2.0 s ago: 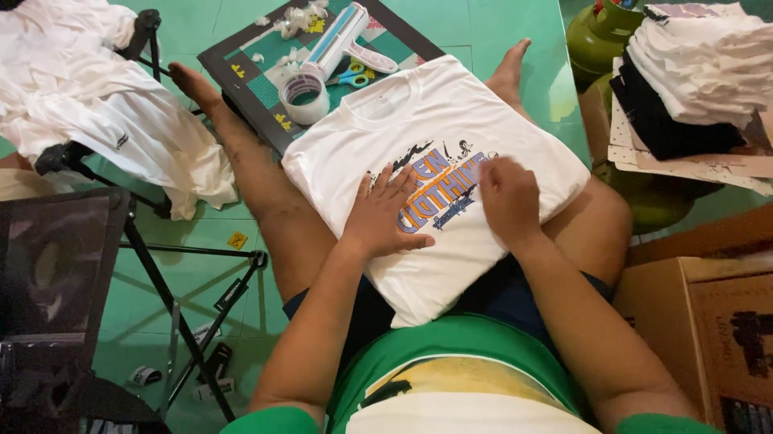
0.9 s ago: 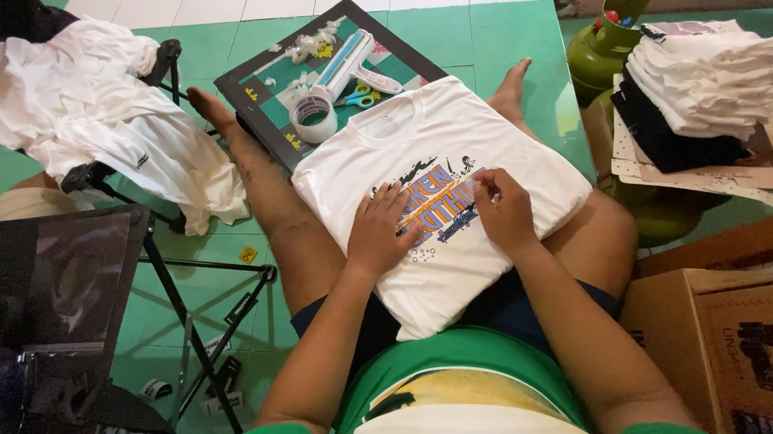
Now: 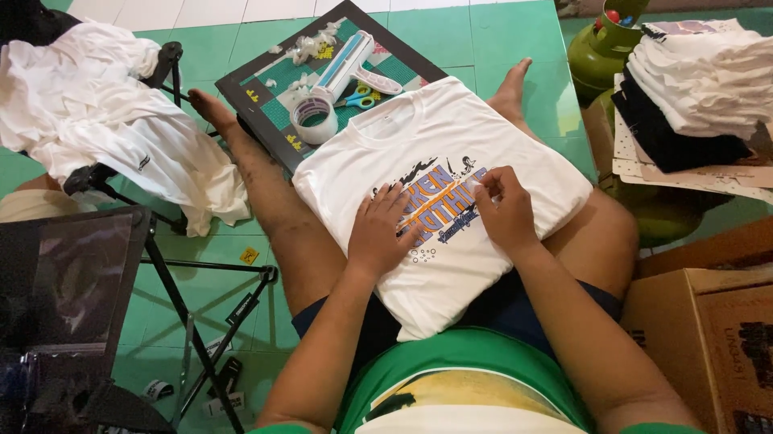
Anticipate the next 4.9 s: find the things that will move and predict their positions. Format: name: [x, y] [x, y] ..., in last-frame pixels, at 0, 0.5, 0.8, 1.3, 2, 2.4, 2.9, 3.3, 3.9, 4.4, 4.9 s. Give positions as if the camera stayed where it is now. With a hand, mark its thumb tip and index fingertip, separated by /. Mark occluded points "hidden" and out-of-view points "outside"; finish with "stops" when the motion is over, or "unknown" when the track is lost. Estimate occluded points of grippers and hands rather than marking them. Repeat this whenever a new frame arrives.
small wad of clear tape: [476, 182] [488, 178] [499, 172] [484, 189] [494, 180] [529, 162] [530, 160] [527, 158] [516, 163] [505, 166] [461, 187]
left hand: [423, 223]/[409, 196] [422, 222]/[408, 196] [422, 223]/[408, 197] [423, 223]/[408, 194] [421, 224]/[407, 195] [421, 224]/[407, 194] [420, 225]/[406, 194] [422, 226]/[407, 195] [415, 220]/[401, 196] [398, 211]/[382, 191] [353, 202]/[361, 184]
right hand: [481, 188]/[486, 184] [488, 181]/[490, 180] [501, 173]/[503, 170] [489, 190]/[488, 187] [501, 181]/[499, 182] [534, 163]/[531, 163] [537, 160]/[537, 159] [532, 160]/[530, 160] [521, 162]/[521, 162] [511, 162]/[508, 164] [471, 180]/[462, 181]

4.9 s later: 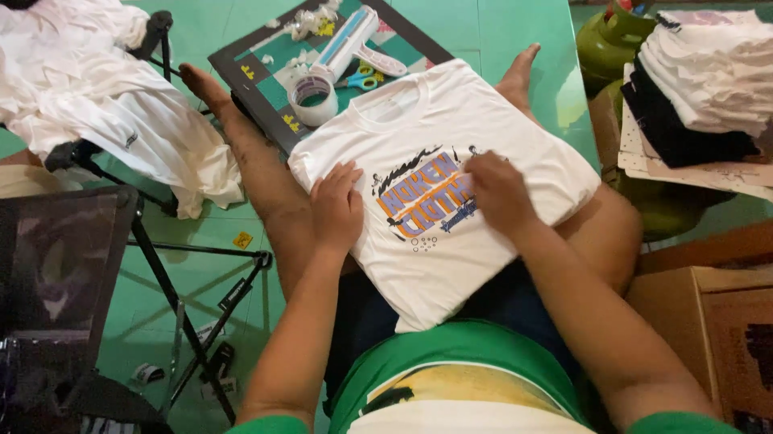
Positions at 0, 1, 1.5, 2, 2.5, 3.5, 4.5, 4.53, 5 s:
small wad of clear tape: [465, 176] [401, 165] [375, 180] [414, 151] [402, 163] [416, 170] [423, 168] stops
right hand: [476, 170]/[466, 171] [406, 163]/[402, 163] [378, 183]/[376, 181] [418, 157]/[412, 154] [409, 164]/[402, 161] [423, 170]/[416, 167] [427, 170]/[423, 162] [428, 170]/[423, 162] [431, 166]/[428, 150]

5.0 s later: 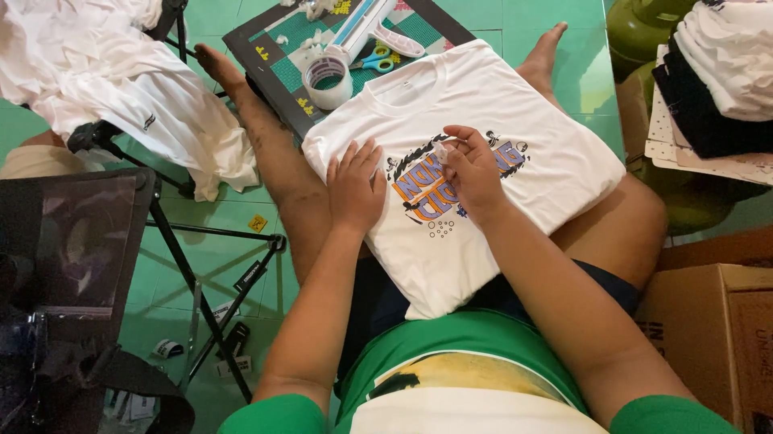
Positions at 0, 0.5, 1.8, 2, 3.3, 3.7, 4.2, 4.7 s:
small wad of clear tape: [443, 152] [446, 145] [415, 173] [459, 134] [449, 138] [442, 142] stops
right hand: [449, 152]/[446, 135] [453, 148]/[444, 141] [418, 171]/[423, 180] [469, 130]/[469, 139] [453, 136]/[455, 132] [451, 140]/[449, 136] [450, 143]/[447, 140] [450, 144]/[446, 143]

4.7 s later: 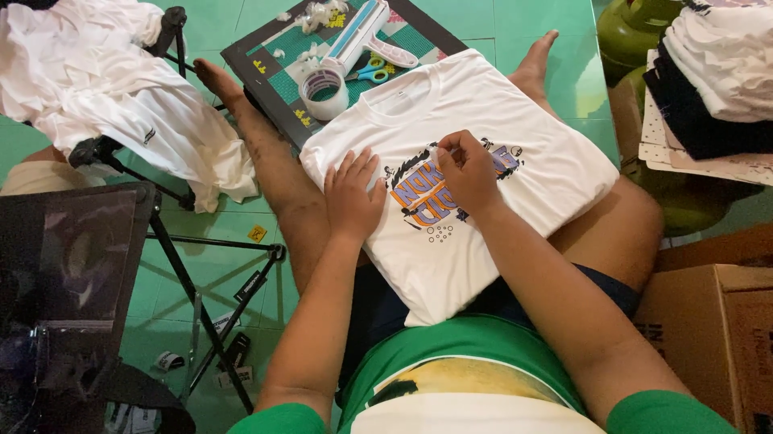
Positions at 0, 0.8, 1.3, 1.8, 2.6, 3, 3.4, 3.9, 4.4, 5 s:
small wad of clear tape: [435, 152] [452, 146] [456, 142] [457, 143] [443, 148] [462, 137] [479, 127] [504, 119] stops
left hand: [382, 180]/[378, 159] [382, 181]/[377, 159] [381, 181]/[378, 159] [382, 180]/[378, 158] [448, 180]/[429, 148] [453, 188]/[425, 143] [457, 190]/[424, 144] [456, 183]/[423, 143] [459, 155]/[464, 135] [463, 143]/[445, 113]
right hand: [445, 151]/[441, 150] [460, 141]/[457, 145] [465, 138]/[466, 135] [464, 139]/[464, 140] [447, 147]/[447, 146] [441, 163]/[446, 161] [484, 124]/[483, 126] [511, 117]/[506, 115] stops

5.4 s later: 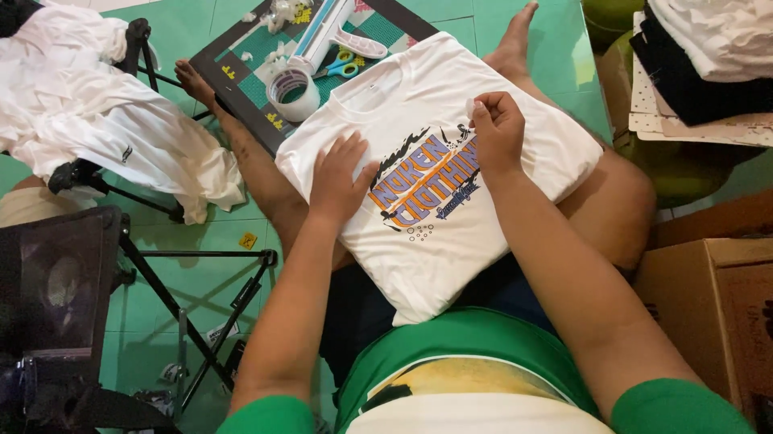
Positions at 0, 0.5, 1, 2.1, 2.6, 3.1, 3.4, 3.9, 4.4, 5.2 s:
small wad of clear tape: [472, 107] [471, 108] [469, 107] [450, 117] [397, 215] [406, 209] [397, 215] [400, 212] [412, 222] [447, 185]
left hand: [377, 161]/[366, 142] [368, 172]/[355, 150] [363, 173]/[354, 147] [413, 244]/[407, 187] [413, 250]/[398, 181] stops
right hand: [478, 105]/[474, 102] [477, 106]/[473, 105] [475, 103]/[472, 104] [458, 115]/[456, 117] [403, 218]/[407, 218] [405, 207]/[407, 213] [404, 218]/[407, 221] [406, 217]/[407, 213] [417, 227]/[416, 223] [459, 181]/[457, 184]

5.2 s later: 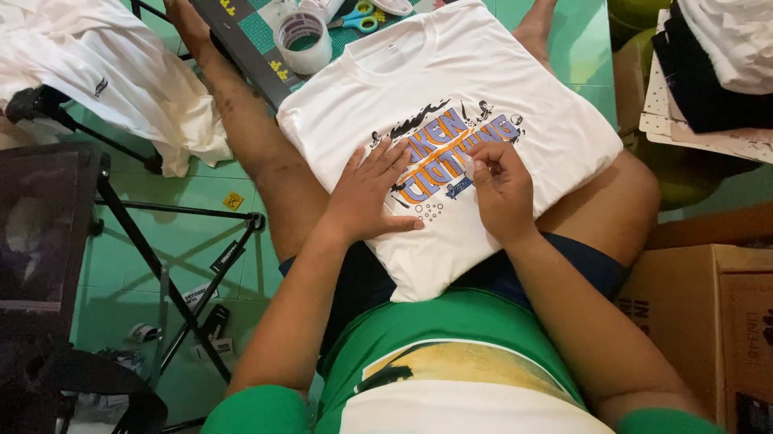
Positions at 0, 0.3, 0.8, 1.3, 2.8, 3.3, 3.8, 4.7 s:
small wad of clear tape: [467, 163] [468, 162] [467, 163] [461, 142] [459, 139] [496, 118] [496, 117] [544, 103]
right hand: [482, 160]/[479, 163] [484, 159]/[479, 161] [483, 158]/[479, 161] [465, 146]/[463, 143] [458, 144]/[469, 148] [508, 113]/[506, 125] [507, 111]/[505, 117] [543, 108]/[541, 109]

